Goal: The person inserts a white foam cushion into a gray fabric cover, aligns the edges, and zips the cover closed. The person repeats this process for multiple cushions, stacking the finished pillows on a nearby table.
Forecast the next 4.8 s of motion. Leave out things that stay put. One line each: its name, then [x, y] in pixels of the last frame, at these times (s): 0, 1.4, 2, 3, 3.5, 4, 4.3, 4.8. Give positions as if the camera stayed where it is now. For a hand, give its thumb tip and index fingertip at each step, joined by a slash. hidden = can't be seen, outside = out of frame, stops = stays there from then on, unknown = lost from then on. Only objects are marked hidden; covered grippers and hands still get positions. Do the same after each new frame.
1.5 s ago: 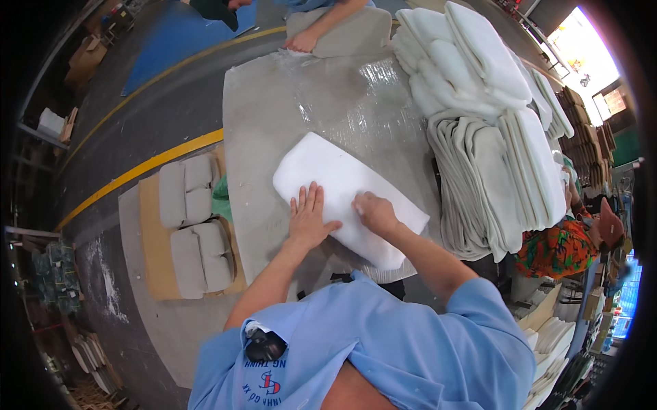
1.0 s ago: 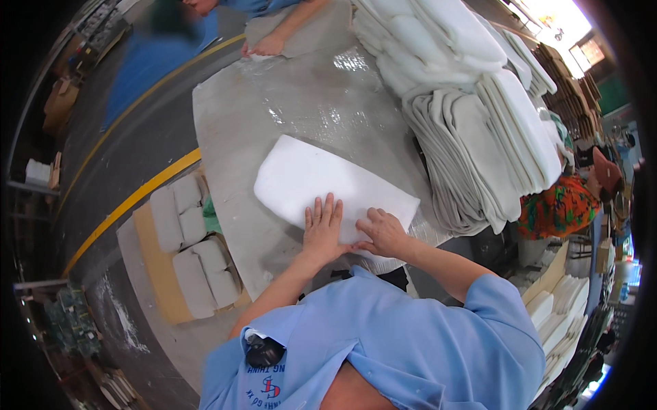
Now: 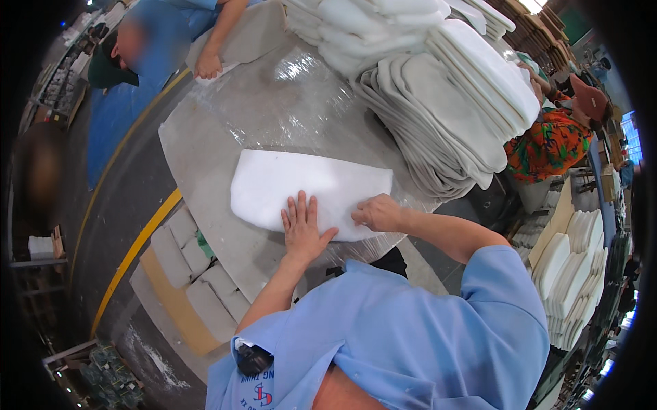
white foam cushion: [311, 192] [255, 203] [300, 240] [296, 253] [295, 243] [292, 251] [290, 246] [291, 245]
left hand: [335, 230]/[311, 196] [245, 208]/[238, 194] [315, 279]/[295, 249] [225, 235]/[231, 238] [226, 238]/[231, 240] [239, 239]/[223, 232] [237, 237]/[220, 231] unknown
right hand: [361, 223]/[362, 221] [343, 178]/[343, 178] [390, 172]/[387, 186] [223, 233]/[234, 225] [245, 163]/[257, 162] [241, 223]/[245, 221] [257, 185]/[260, 180] [265, 196]/[266, 190]

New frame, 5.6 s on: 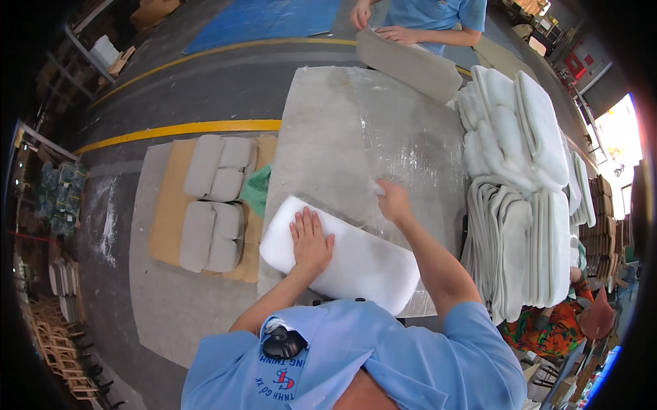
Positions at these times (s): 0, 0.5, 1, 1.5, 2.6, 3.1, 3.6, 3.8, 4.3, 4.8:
small white fiber tuft: [378, 189] [394, 208] [393, 213] [380, 231] [395, 239] [408, 243] [428, 247] [410, 237] [434, 255] [442, 222]
left hand: [334, 235]/[313, 210] [359, 247]/[336, 219] [356, 247]/[333, 217] [381, 265]/[362, 235] unknown
right hand: [372, 190]/[374, 183] [393, 217]/[392, 206] [393, 222]/[393, 214] [377, 237]/[379, 223] [402, 247]/[401, 239] [413, 251]/[410, 243] [423, 252]/[425, 246] [407, 246]/[408, 241] [431, 262]/[432, 254] [432, 229]/[434, 228]

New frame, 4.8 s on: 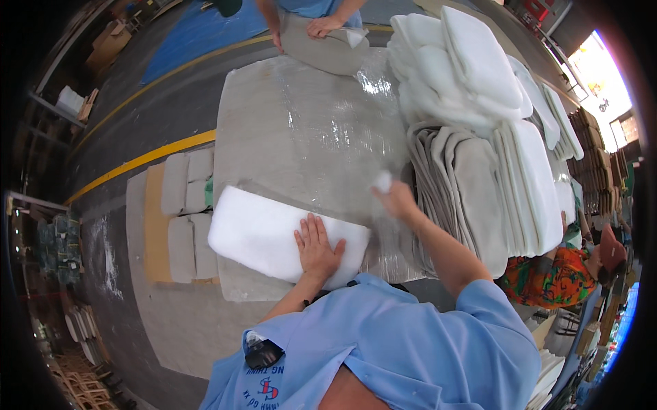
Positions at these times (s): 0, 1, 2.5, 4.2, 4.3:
white foam cushion: [288, 237] [286, 237] [271, 240] [245, 275] [242, 276]
small white fiber tuft: [383, 181] [330, 211] [256, 182] [310, 243] [292, 244]
left hand: [343, 240]/[316, 216] [344, 239]/[316, 215] [237, 214]/[233, 204] [249, 294]/[253, 271] [248, 294]/[251, 270]
right hand: [371, 190]/[377, 189] [334, 218]/[335, 208] [252, 188]/[259, 185] [296, 256]/[297, 244] [280, 257]/[284, 244]

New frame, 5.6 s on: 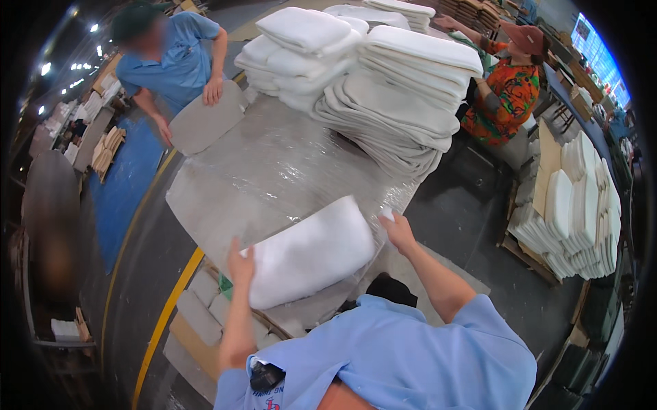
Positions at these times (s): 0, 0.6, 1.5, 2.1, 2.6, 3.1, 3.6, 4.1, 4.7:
white foam cushion: [310, 252] [305, 257] [299, 259] [287, 264] stops
small white fiber tuft: [386, 214] [345, 199] [300, 252] [266, 292] [231, 283] hidden hidden hidden hidden
left hand: [259, 243]/[243, 234] [381, 243]/[377, 230] [285, 281]/[264, 289] [274, 301]/[246, 279] [231, 286]/[226, 278] [245, 274]/[246, 269] [269, 268]/[273, 265] [257, 279]/[262, 273] [244, 262]/[253, 255]
right hand: [381, 215]/[381, 218] [348, 201]/[349, 201] [336, 220]/[349, 227] [250, 268]/[251, 290] [237, 238]/[232, 221] [249, 227]/[245, 210] [248, 229]/[244, 212] [245, 230]/[241, 213] [247, 198]/[252, 198]

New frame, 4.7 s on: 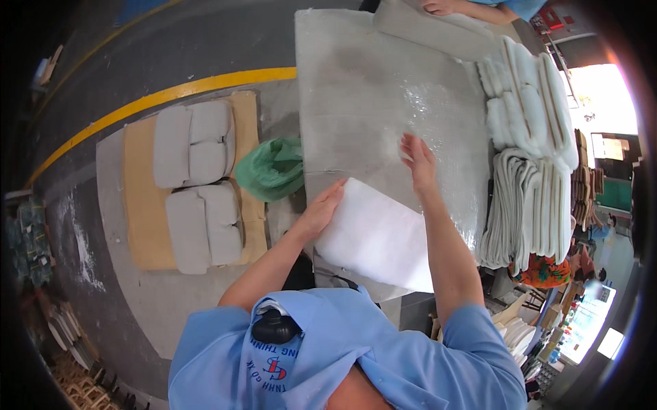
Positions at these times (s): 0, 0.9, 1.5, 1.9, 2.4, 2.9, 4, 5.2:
white foam cushion: [382, 238] [401, 242] [402, 244] [417, 262] [434, 290] [485, 300] [439, 282] [446, 280]
left hand: [339, 185]/[343, 180] [327, 187]/[325, 186] [342, 197]/[336, 190] [341, 224]/[340, 222] [352, 283]/[359, 275] [370, 318]/[364, 304] [402, 285]/[405, 269] [396, 289]/[402, 273]
right hand: [415, 141]/[407, 137] [455, 266]/[447, 261] [448, 246]/[441, 245] [457, 275]/[443, 263] [439, 285]/[434, 270] [471, 280]/[485, 256] [466, 289]/[462, 252] [460, 228]/[442, 229]

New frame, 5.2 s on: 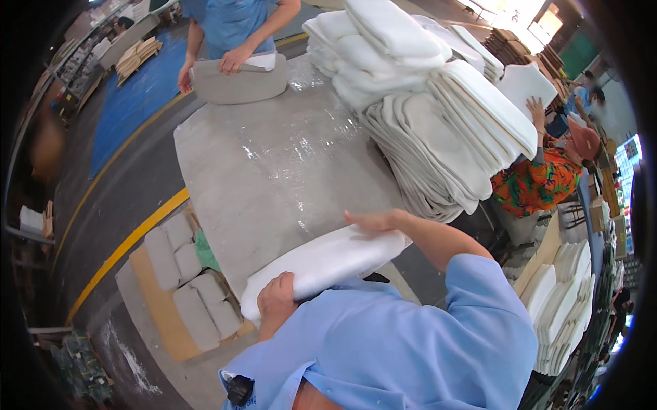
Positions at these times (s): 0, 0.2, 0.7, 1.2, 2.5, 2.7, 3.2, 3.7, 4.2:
white foam cushion: [323, 264] [328, 262] [329, 262] [326, 257] [324, 265] [323, 262] [312, 272] [298, 291] [298, 291]
gray fabric cover: [443, 141] [443, 141] [443, 141] [445, 141] [450, 160] [442, 158] [369, 101] [274, 175] [279, 211]
left hand: [293, 294]/[288, 278] [292, 290]/[287, 274] [286, 288]/[281, 273] [285, 286]/[276, 273] [292, 287]/[286, 274] [292, 287]/[285, 275] [295, 298]/[287, 274] [247, 197]/[245, 182] [278, 245]/[276, 212]
right hand: [341, 209]/[347, 220] [339, 219]/[344, 219] [371, 175]/[367, 170] [418, 149]/[418, 146] [472, 130]/[476, 132] [457, 134]/[464, 136] [412, 95]/[416, 95] [338, 134]/[326, 125] [297, 129]/[295, 125]

